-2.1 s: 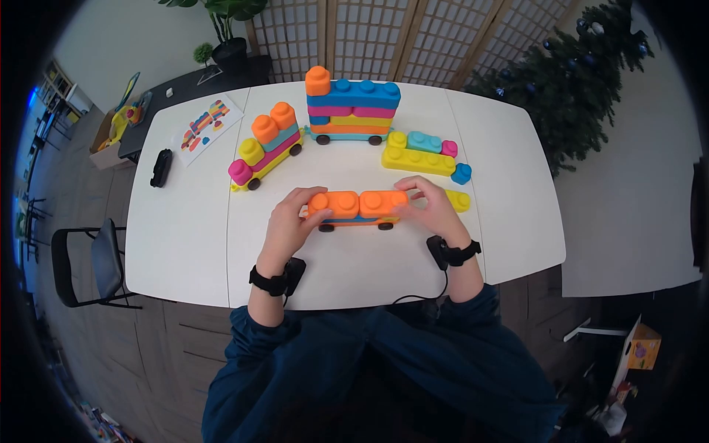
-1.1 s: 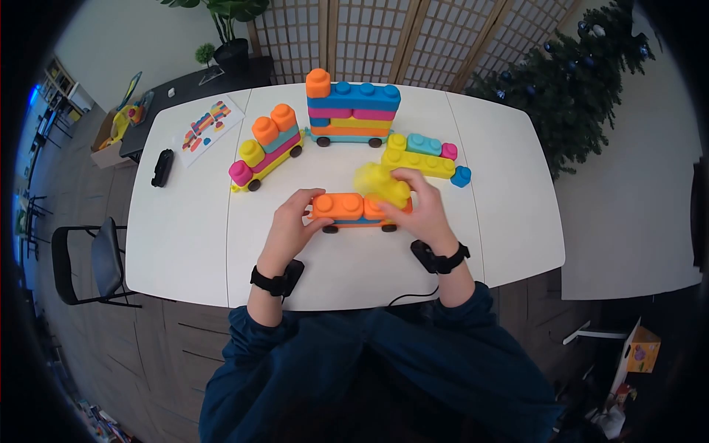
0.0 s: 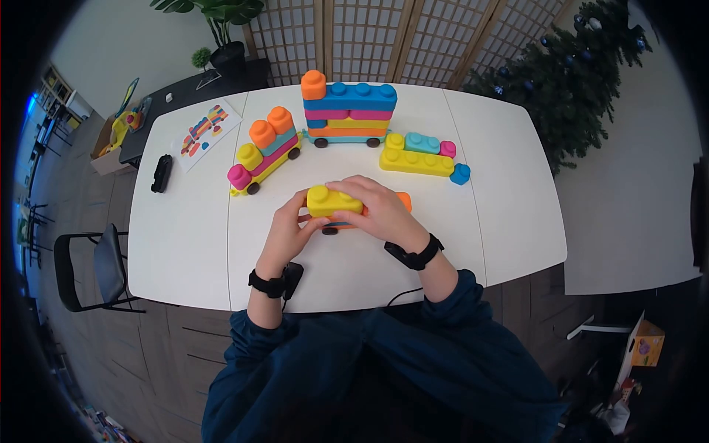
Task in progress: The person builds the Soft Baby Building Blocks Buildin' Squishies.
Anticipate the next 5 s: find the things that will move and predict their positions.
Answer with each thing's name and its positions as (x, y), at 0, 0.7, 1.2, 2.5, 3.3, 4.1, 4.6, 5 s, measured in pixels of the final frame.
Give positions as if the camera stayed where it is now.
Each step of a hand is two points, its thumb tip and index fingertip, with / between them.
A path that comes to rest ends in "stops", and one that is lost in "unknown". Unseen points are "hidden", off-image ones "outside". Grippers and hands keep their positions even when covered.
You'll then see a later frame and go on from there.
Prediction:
yellow single-stud block: (394, 142) (394, 142) (393, 140) (376, 201) (374, 209) stops
blue single-stud block: (461, 173) (461, 173) (461, 173) (461, 173) (460, 173) (403, 201) stops
right hand: (338, 214)/(330, 184) (357, 193)/(350, 164) (392, 141)/(397, 133) (372, 204)/(378, 185) (456, 173)/(463, 155) (399, 210)/(396, 184) stops

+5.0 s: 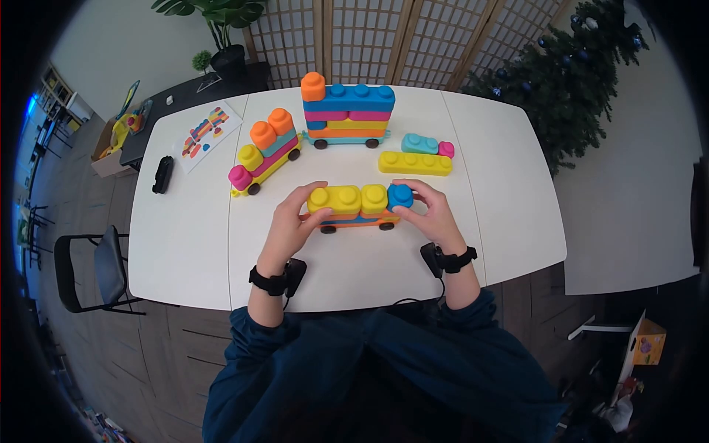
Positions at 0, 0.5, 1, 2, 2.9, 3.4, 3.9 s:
long yellow four-stud block: (414, 163) (414, 163) (416, 163) (360, 193) (356, 201) stops
light blue two-stud block: (420, 144) (420, 144) (420, 144) (420, 144) (420, 144) (407, 137) (361, 183)
left hand: (330, 207)/(325, 181) (328, 208)/(324, 182) (327, 208)/(323, 181) (314, 194)/(314, 172) (325, 200)/(319, 173) stops
right hand: (394, 206)/(394, 180) (406, 198)/(403, 171) (441, 162)/(446, 153) (396, 190)/(402, 176) (425, 148)/(430, 129) (414, 147)/(415, 124) (373, 194)/(363, 168)

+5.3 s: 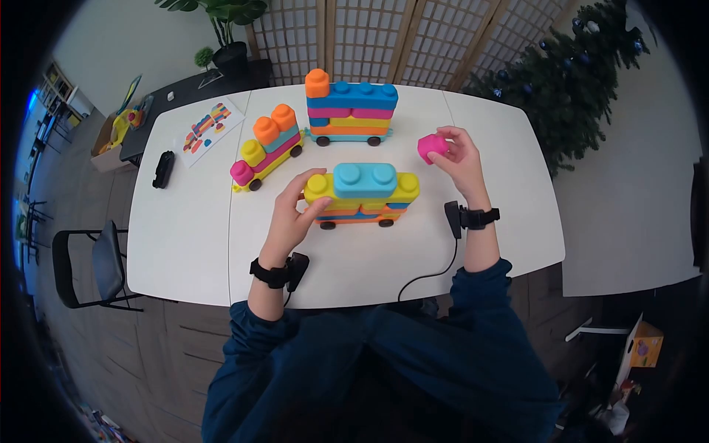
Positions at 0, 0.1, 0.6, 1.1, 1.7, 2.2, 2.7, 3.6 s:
orange wheeled block train car: (358, 217) (359, 217) (358, 218) (359, 216) (419, 180) (424, 167) stops
yellow two-stud block: (343, 207) (343, 207) (343, 207) (341, 205) (414, 159) (419, 142) stops
yellow single-stud block: (373, 206) (373, 206) (373, 206) (372, 205) (439, 175) (442, 157) stops
blue single-stud block: (398, 206) (398, 206) (398, 206) (397, 205) (459, 188) (459, 170) stops
long yellow four-stud block: (361, 199) (361, 199) (361, 199) (363, 200) (437, 162) (438, 141) stops
light blue two-stud block: (364, 179) (364, 179) (364, 179) (363, 178) (450, 145) (450, 126) stops
pink single-stud block: (433, 147) (426, 163) (411, 180) (408, 178) (481, 171) (477, 149) stops
left hand: (330, 197)/(323, 169) (330, 197)/(323, 169) (329, 197)/(322, 169) (319, 203)/(302, 176) (404, 156)/(394, 124) (415, 139)/(405, 110) (367, 162)/(361, 143) (140, 283)/(145, 276)
right hand: (429, 153)/(436, 132) (421, 172)/(425, 143) (404, 192)/(404, 161) (392, 217)/(391, 185) (438, 199)/(444, 175) (441, 183)/(448, 169) (461, 188)/(475, 174) (556, 255)/(538, 257)

